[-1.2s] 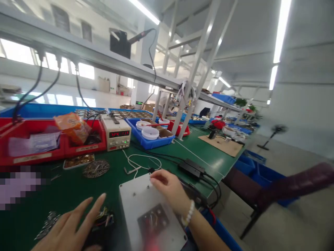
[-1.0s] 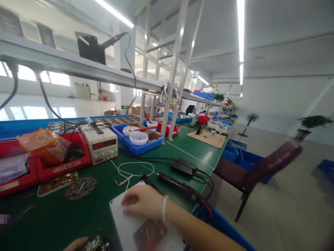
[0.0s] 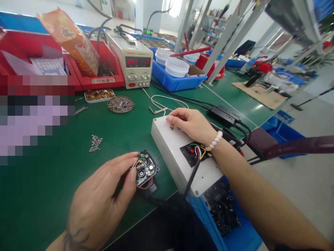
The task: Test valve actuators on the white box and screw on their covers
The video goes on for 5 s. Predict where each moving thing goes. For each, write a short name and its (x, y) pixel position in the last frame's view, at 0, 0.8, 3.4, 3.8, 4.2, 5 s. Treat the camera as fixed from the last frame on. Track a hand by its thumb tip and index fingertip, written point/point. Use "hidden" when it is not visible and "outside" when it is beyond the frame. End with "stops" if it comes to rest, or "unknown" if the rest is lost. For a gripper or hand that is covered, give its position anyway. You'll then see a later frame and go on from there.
black valve actuator with exposed circuit board: (144, 171) (140, 175) (136, 172) (135, 168) (136, 169) (138, 167)
left hand: (134, 171)/(137, 161) (135, 168)/(133, 168) (113, 169)/(145, 171) (122, 156)/(146, 162) (120, 157)/(145, 160) (142, 178)/(145, 155)
right hand: (165, 117)/(167, 122) (165, 111)/(171, 127) (169, 111)/(173, 128) (167, 120)/(169, 126) (167, 121)/(170, 125) (165, 123)/(169, 126)

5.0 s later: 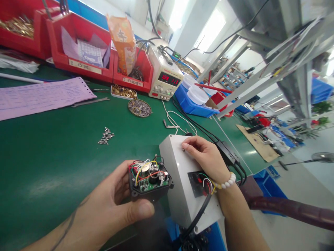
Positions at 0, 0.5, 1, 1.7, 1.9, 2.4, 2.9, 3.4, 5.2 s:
black valve actuator with exposed circuit board: (150, 181) (145, 184) (144, 181) (144, 183) (145, 184) (148, 183) (149, 187) (149, 189) hidden
left hand: (159, 198)/(154, 169) (144, 168)/(154, 171) (139, 162)/(151, 173) (140, 164)/(152, 173) (141, 166)/(153, 173) (157, 195)/(151, 169) (157, 205)/(147, 173) (161, 205)/(149, 172) unknown
right hand: (182, 144)/(182, 146) (182, 145)/(182, 147) (181, 144)/(182, 146) (179, 145)/(180, 144) (181, 142)/(181, 145) (183, 141)/(182, 146) (184, 140)/(184, 148) stops

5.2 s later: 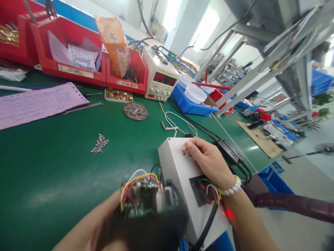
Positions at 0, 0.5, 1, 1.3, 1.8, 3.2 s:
right hand: (185, 141)/(184, 152) (186, 142)/(185, 152) (188, 139)/(185, 154) (185, 144)/(183, 150) (182, 148)/(182, 149) (183, 142)/(183, 149)

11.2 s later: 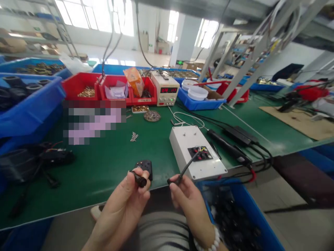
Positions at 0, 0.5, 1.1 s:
black test cable with connector: (184, 171) (194, 177) (190, 177)
left hand: (138, 174)/(139, 171) (158, 180)/(156, 178) (165, 176)/(163, 183)
right hand: (171, 181)/(170, 181) (185, 185)/(180, 186) (179, 187)/(175, 188)

